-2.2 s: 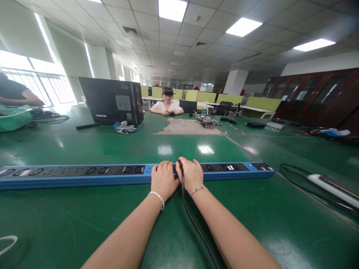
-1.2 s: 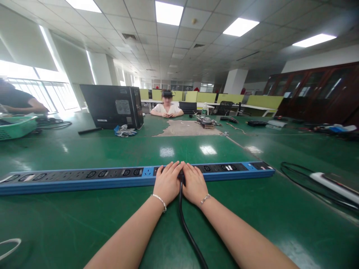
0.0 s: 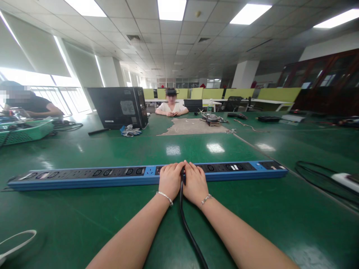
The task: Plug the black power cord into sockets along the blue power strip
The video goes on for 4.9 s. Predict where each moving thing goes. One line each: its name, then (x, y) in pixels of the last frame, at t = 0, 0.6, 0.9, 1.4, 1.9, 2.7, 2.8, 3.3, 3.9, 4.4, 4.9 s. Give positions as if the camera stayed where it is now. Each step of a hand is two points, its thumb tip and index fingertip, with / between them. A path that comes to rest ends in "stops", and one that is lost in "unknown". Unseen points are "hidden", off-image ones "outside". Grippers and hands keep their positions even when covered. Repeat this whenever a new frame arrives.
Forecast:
black power cord: (181, 204) (126, 209) (131, 209) (136, 210) (137, 208) (109, 212) (110, 212) (107, 214) (105, 214) (107, 213) (105, 208)
left hand: (181, 170)/(185, 164) (140, 163)/(140, 156) (148, 168)/(149, 162) (150, 172)/(152, 165) (153, 174)/(152, 166) (113, 166)/(111, 161) (114, 168)/(113, 162) (117, 172)/(121, 164) (120, 175)/(123, 166) (122, 173)/(124, 166) (121, 171)/(120, 164)

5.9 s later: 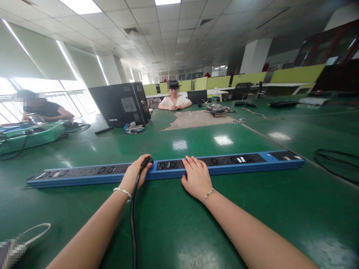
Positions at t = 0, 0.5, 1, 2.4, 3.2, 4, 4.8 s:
black power cord: (132, 202) (136, 202) (137, 201) (163, 196) (171, 199) (171, 203) (171, 203)
left hand: (150, 163)/(150, 156) (153, 168)/(152, 160) (153, 168)/(153, 160) (180, 162)/(180, 156) (183, 164)/(183, 159) (179, 170)/(177, 159) (179, 170)/(177, 159)
right hand: (184, 174)/(182, 160) (184, 175)/(183, 159) (186, 170)/(186, 159) (185, 171)/(186, 159) (187, 171)/(185, 157) (187, 173)/(177, 160) (180, 163)/(181, 158)

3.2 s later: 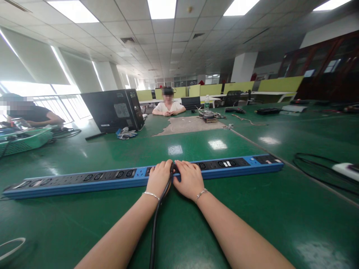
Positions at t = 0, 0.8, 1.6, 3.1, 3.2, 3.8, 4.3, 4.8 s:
black power cord: (159, 205) (158, 209) (159, 209) (224, 203) (225, 204) (224, 205) (247, 203) (270, 206)
right hand: (175, 176)/(174, 162) (175, 178)/(166, 166) (169, 169)/(170, 163) (211, 161)/(209, 159) (211, 162)/(210, 158) (211, 164)/(212, 157) (235, 153)/(233, 149) (245, 156)/(245, 158)

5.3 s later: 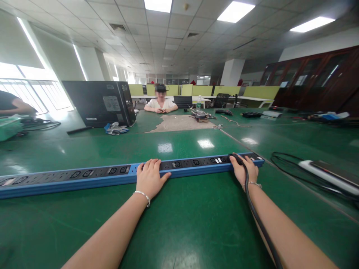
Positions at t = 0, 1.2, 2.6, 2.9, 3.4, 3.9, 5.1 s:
black power cord: (250, 202) (261, 204) (251, 198) (252, 199) (252, 199) (250, 198) (259, 195)
right hand: (232, 157)/(234, 155) (240, 156)/(241, 154) (232, 155)/(232, 150) (231, 156)/(231, 152) (232, 158)/(233, 153) (232, 158)/(233, 154) (243, 151)/(239, 150)

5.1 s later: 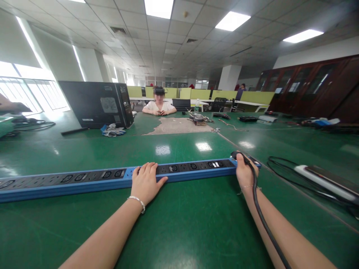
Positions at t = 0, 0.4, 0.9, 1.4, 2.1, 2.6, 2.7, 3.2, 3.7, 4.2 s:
black power cord: (256, 200) (243, 201) (225, 202) (220, 202) (217, 204) (197, 204) (185, 204) (174, 205) (169, 206) (166, 209)
left hand: (164, 176)/(158, 165) (164, 176)/(158, 165) (165, 176)/(159, 165) (165, 176)/(159, 165) (165, 176)/(158, 165) (166, 176)/(158, 165) (165, 176)/(158, 165) (162, 175)/(158, 165) (159, 173)/(159, 166) (157, 172)/(159, 166)
right hand: (240, 155)/(236, 154) (222, 158)/(220, 154) (205, 160)/(204, 157) (202, 164)/(203, 159) (202, 163)/(202, 160) (178, 163)/(175, 162) (170, 163)/(168, 163) (163, 164)/(165, 161) (161, 164)/(165, 160) (161, 166)/(165, 160)

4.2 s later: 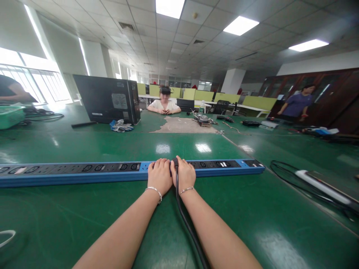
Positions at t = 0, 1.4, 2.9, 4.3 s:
black power cord: (178, 202) (183, 202) (175, 199) (128, 204)
left hand: (170, 168)/(171, 162) (174, 170)/(171, 161) (176, 167)/(179, 161) (143, 165)/(144, 158)
right hand: (174, 162)/(177, 157) (177, 161)/(178, 159) (181, 175)/(178, 160) (180, 176)/(178, 160)

